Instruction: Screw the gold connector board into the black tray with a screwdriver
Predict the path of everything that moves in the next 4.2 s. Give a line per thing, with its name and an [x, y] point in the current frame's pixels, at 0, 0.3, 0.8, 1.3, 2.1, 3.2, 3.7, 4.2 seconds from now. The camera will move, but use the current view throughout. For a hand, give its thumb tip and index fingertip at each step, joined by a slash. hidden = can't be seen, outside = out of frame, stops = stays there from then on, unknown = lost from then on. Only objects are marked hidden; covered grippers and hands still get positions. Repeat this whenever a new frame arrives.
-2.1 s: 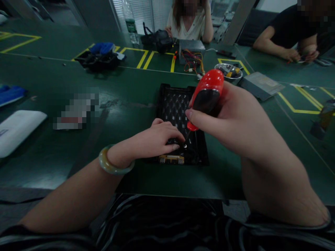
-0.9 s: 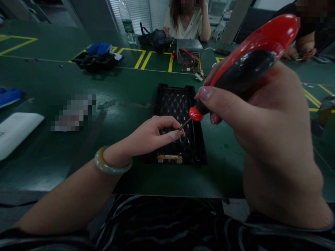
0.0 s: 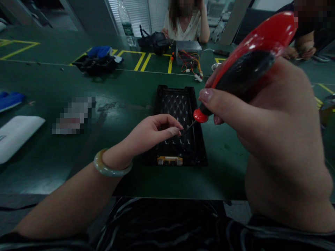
red and black screwdriver: [236, 75] [238, 78] [238, 77] [237, 78] [239, 80] [226, 97] [204, 109] [205, 109]
left hand: [180, 130]/[181, 129] [181, 140]/[184, 136] [180, 133]/[180, 133] [181, 134]/[182, 133] [183, 155]/[183, 156] [187, 153]/[183, 154] unknown
right hand: [206, 93]/[211, 88] [207, 100]/[213, 93] [211, 98]/[210, 90] [210, 98]/[209, 91] [217, 96]/[221, 92] [205, 115]/[223, 116] [194, 124]/[199, 121] [191, 125]/[198, 122]

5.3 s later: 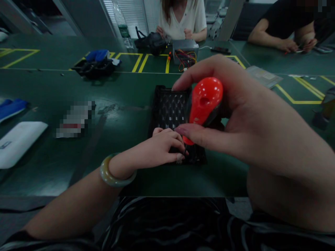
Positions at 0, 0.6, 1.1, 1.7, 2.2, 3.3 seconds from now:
red and black screwdriver: [201, 113] [206, 115] [205, 114] [247, 80] [185, 107] [289, 136]
left hand: [185, 157]/[185, 157] [186, 157]/[186, 156] [185, 158]/[184, 154] [185, 159]/[185, 153] [170, 126]/[171, 128] [157, 113]/[154, 103]
right hand: [182, 130]/[181, 93] [179, 133]/[188, 94] [186, 129]/[182, 101] [227, 63]/[223, 37] [181, 110]/[170, 103] [193, 117]/[200, 117]

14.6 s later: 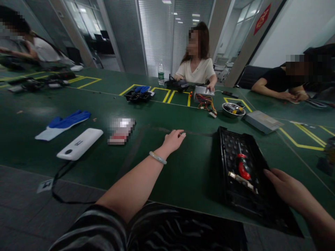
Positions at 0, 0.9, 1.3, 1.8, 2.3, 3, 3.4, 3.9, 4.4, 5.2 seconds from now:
red and black screwdriver: [242, 163] [242, 163] [242, 163] [242, 163] [242, 163] [242, 163] [242, 163] [242, 163] [242, 163] [199, 148]

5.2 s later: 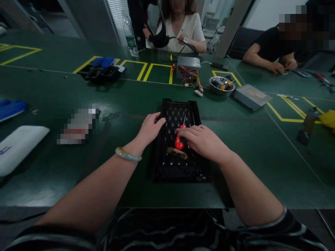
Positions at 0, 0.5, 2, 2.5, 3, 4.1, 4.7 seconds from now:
red and black screwdriver: [181, 135] [221, 124] [215, 126] [215, 126] [215, 126] [226, 125] hidden
gold connector board: [177, 153] [178, 153] [178, 175] stops
left hand: [164, 119]/[162, 113] [177, 142]/[176, 142] [176, 171]/[172, 175] [178, 170]/[174, 175] [177, 172]/[174, 176] [171, 139]/[167, 140] [170, 142]/[170, 143]
right hand: [187, 141]/[179, 134] [228, 123]/[227, 117] [204, 130]/[212, 116] [205, 130]/[213, 116] [206, 130]/[213, 117] [219, 127]/[226, 115] unknown

